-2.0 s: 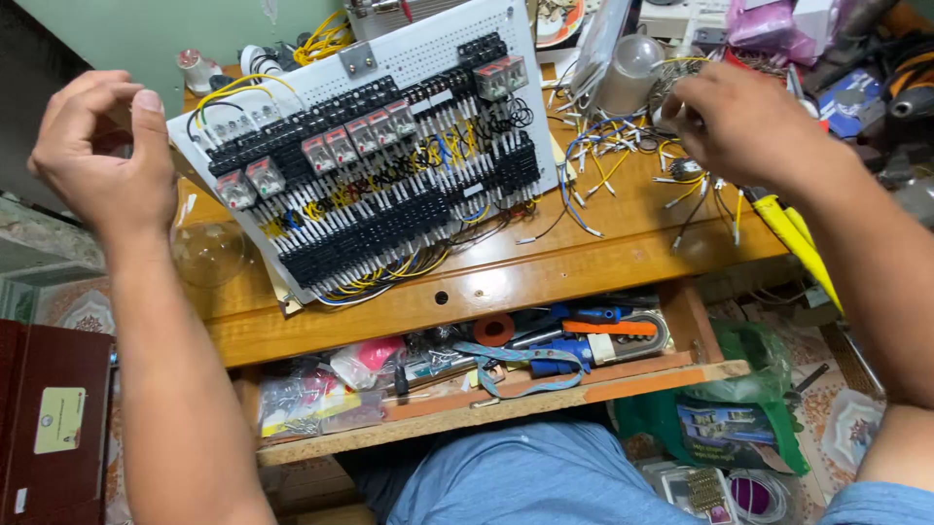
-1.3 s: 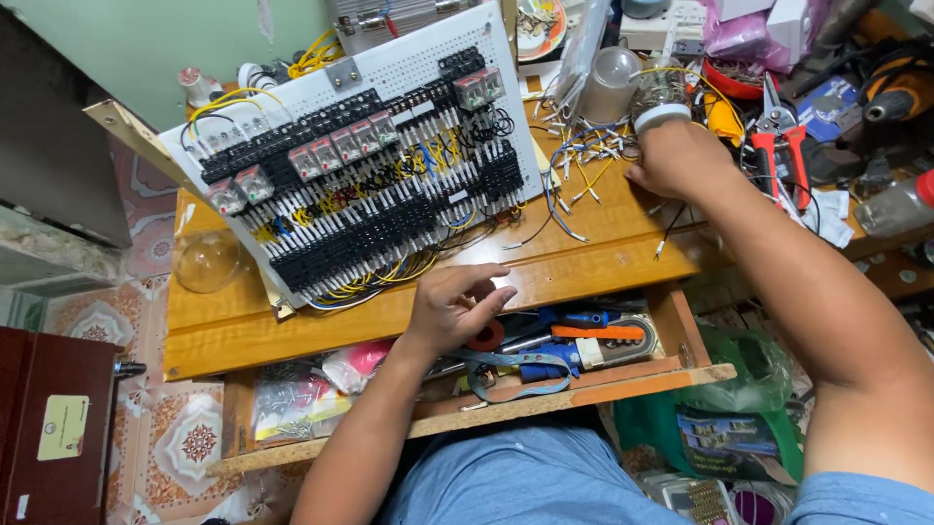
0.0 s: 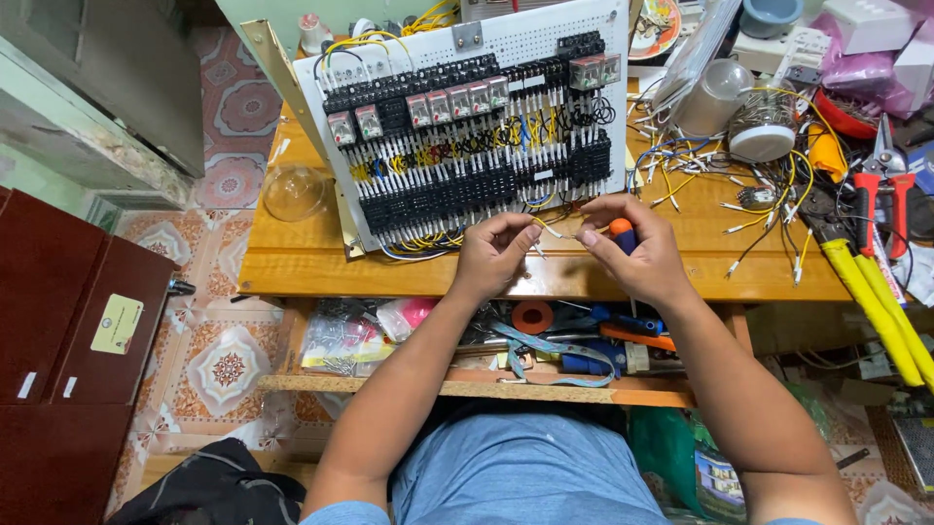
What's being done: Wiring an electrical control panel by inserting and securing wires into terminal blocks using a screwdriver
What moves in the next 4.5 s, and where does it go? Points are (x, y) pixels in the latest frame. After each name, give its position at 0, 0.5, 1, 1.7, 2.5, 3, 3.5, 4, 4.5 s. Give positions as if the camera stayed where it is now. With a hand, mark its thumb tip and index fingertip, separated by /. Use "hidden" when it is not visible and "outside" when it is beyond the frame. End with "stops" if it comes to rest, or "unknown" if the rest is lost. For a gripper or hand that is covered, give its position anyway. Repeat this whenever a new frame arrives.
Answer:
orange and blue screwdriver: (625, 242) (617, 241) (617, 243) (586, 259) (583, 257) (577, 262) (576, 259) (574, 261) (550, 290)
short yellow wire with white ferrules: (552, 226) (558, 215) (554, 217) (557, 215) (540, 219) (335, 52) (349, 51) stops
left hand: (536, 227)/(537, 220) (533, 226)/(546, 229) (543, 236)/(544, 226) (539, 230)/(534, 217) (527, 221)/(524, 211) (321, 53)/(318, 51) (334, 53)/(330, 52) (342, 55)/(335, 50) (343, 59)/(337, 56)
right hand: (585, 234)/(586, 206) (578, 224)/(580, 221) (578, 227)/(582, 218) (544, 258)/(546, 252) (545, 253)/(546, 249) (538, 261)/(546, 264) (539, 261)/(545, 262) (538, 263)/(544, 264) (545, 275)/(536, 257)

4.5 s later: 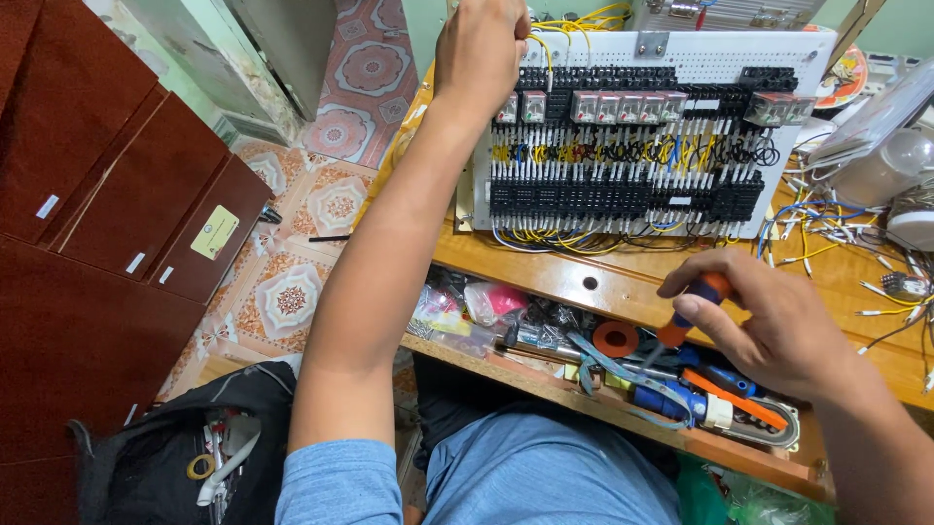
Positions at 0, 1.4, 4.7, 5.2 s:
orange and blue screwdriver: (683, 321) (525, 77) hidden hidden
right hand: (683, 304)/(675, 284) (515, 93)/(512, 69) unknown

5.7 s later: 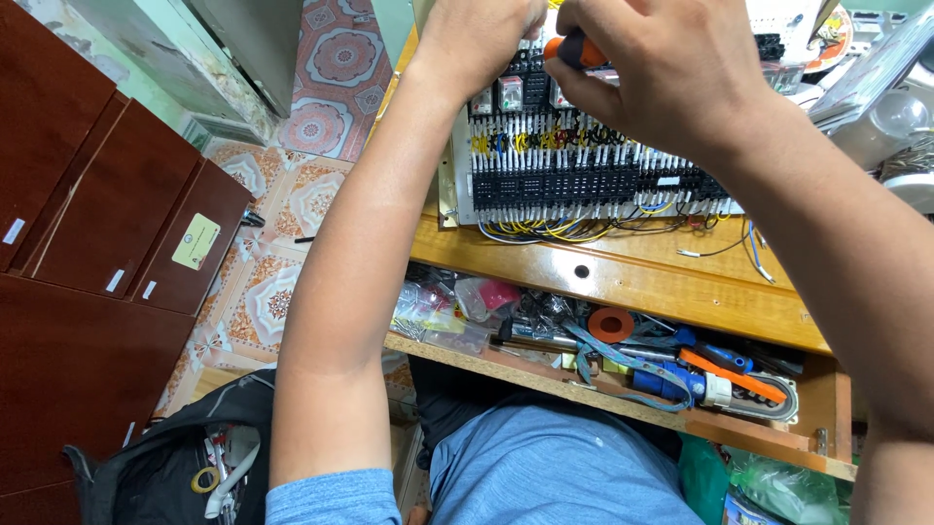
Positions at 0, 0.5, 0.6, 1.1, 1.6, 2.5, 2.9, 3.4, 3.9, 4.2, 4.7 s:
orange and blue screwdriver: (569, 51) hidden hidden hidden hidden (543, 54) (537, 56) (634, 54) (794, 163) (849, 228) (916, 285)
left hand: (520, 28)/(520, 24) (532, 11)/(528, 14) (538, 12)/(527, 14) (538, 11)/(531, 5) (542, 23)/(533, 9) (543, 18)/(525, 7) (536, 13)/(528, 1) (500, 7)/outside (517, 5)/outside (523, 24)/(506, 2) (500, 3)/(504, 7)
right hand: (559, 50)/(588, 27) (561, 58)/(574, 54) (565, 63)/(570, 59) (558, 72)/(561, 68) (545, 75)/(545, 57) (532, 66)/(529, 46) (544, 63)/(523, 48) (616, 55)/(663, 36) (808, 155)/(847, 147) (878, 229)/(912, 216) outside

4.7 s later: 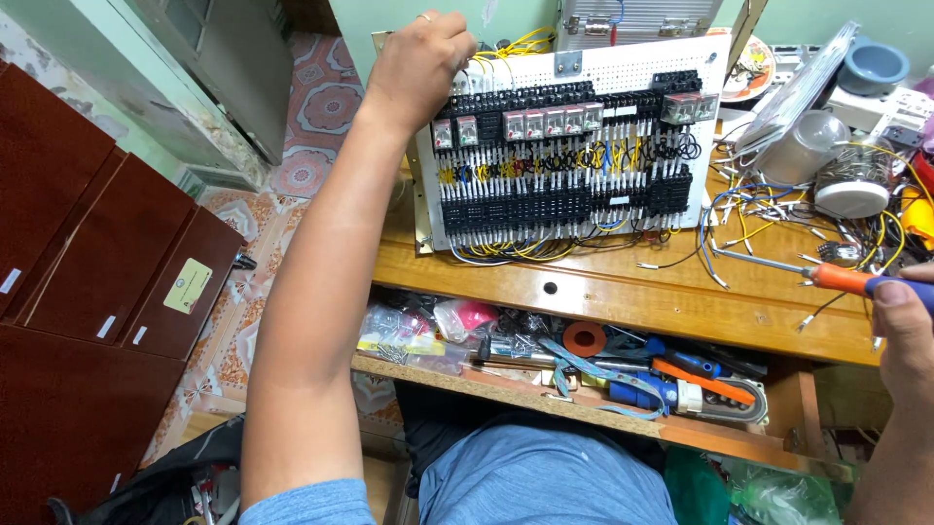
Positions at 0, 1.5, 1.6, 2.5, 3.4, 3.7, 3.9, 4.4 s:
orange and blue screwdriver: (846, 279) outside outside outside (759, 260) (723, 265) (660, 281) (644, 285)
short yellow wire with white ferrules: (477, 60) (450, 60) (444, 65) stops
black wire with white ferrules: hidden hidden hidden hidden (659, 249) (624, 236) (547, 220) (542, 231)
left hand: (454, 54)/(457, 57) (439, 76)/(464, 45) (467, 101)/(462, 60) (495, 366)/(494, 336) (604, 264)/(610, 251) (581, 242)/(584, 235) (583, 249)/(585, 244) (591, 259)/(592, 253)
right hand: (893, 284)/(900, 273) outside outside (923, 229)/(919, 222) (709, 255)/(711, 248) (680, 244)/(675, 218) (618, 269)/(616, 258) (602, 273)/(603, 268)

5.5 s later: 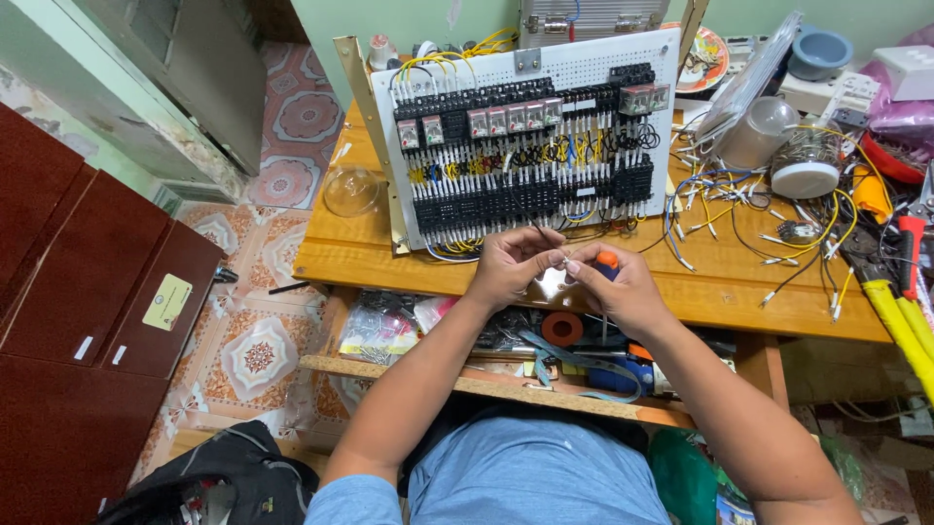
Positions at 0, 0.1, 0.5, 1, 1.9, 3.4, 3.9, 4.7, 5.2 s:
orange and blue screwdriver: (606, 273) (606, 272) (605, 271) (600, 274) (599, 277) hidden hidden (532, 194) (422, 104)
black wire with white ferrules: (528, 216) (530, 217) (530, 219) outside (424, 10) (430, 41) (438, 40) (441, 29) (443, 20)
left hand: (563, 251)/(561, 235) (563, 251)/(561, 235) (543, 233)/(548, 226) (401, 18)/(403, 16) (438, 50)/(412, 59) (430, 83)/(420, 65) (430, 89)/(420, 69) (419, 89)/(409, 65) (423, 89)/(419, 65)
right hand: (570, 267)/(572, 267) (570, 266)/(572, 266) (569, 261)/(567, 255) (562, 271)/(564, 274) (559, 276)/(562, 279) (563, 275)/(564, 278) (561, 275)/(563, 279) (525, 225)/(530, 179) (428, 117)/(424, 98)

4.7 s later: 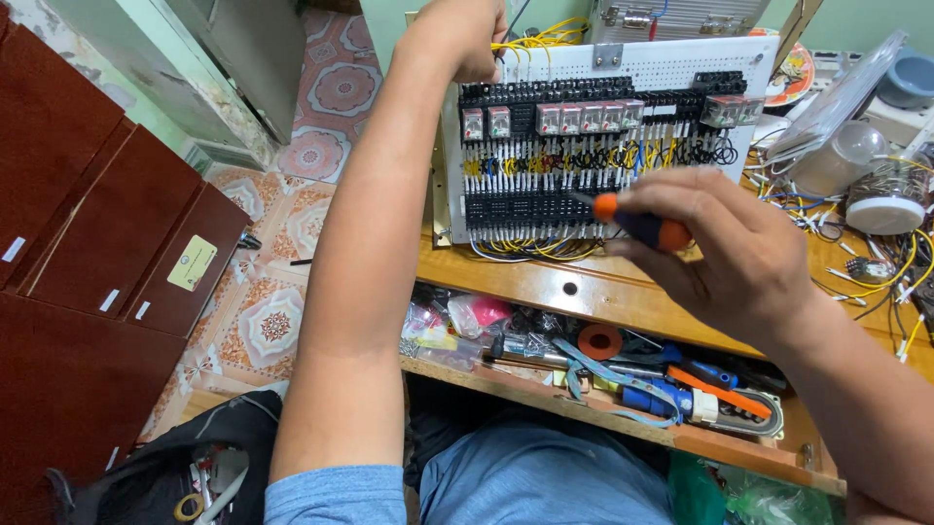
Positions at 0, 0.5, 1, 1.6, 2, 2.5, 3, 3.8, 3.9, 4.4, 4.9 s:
orange and blue screwdriver: (628, 217) (516, 104) (497, 92) (497, 87) (483, 90) (482, 90) hidden hidden hidden hidden (693, 212)
black wire with white ferrules: (518, 16) (521, 7) (521, 9) (517, 4) (516, 2) (516, 1) (513, 6) (514, 6) (513, 7) (515, 6) outside
left hand: (484, 79)/(479, 52) (488, 80)/(488, 53) (487, 79)/(491, 50) (473, 65)/(484, 52) (466, 61)/(480, 56) (461, 61)/(478, 56) (470, 64)/(479, 53) (466, 61)/(482, 54) (469, 68)/(481, 54) (470, 62)/(483, 53) (501, 53)/(501, 32)
right hand: (613, 249)/(629, 201) (520, 119)/(519, 98) (499, 112)/(498, 95) (476, 110)/(488, 93) (484, 95)/(469, 71) (476, 104)/(465, 75) (477, 104)/(469, 65) (483, 100)/(463, 78) (469, 101)/(468, 72) (483, 101)/(483, 97) (697, 208)/(715, 196)

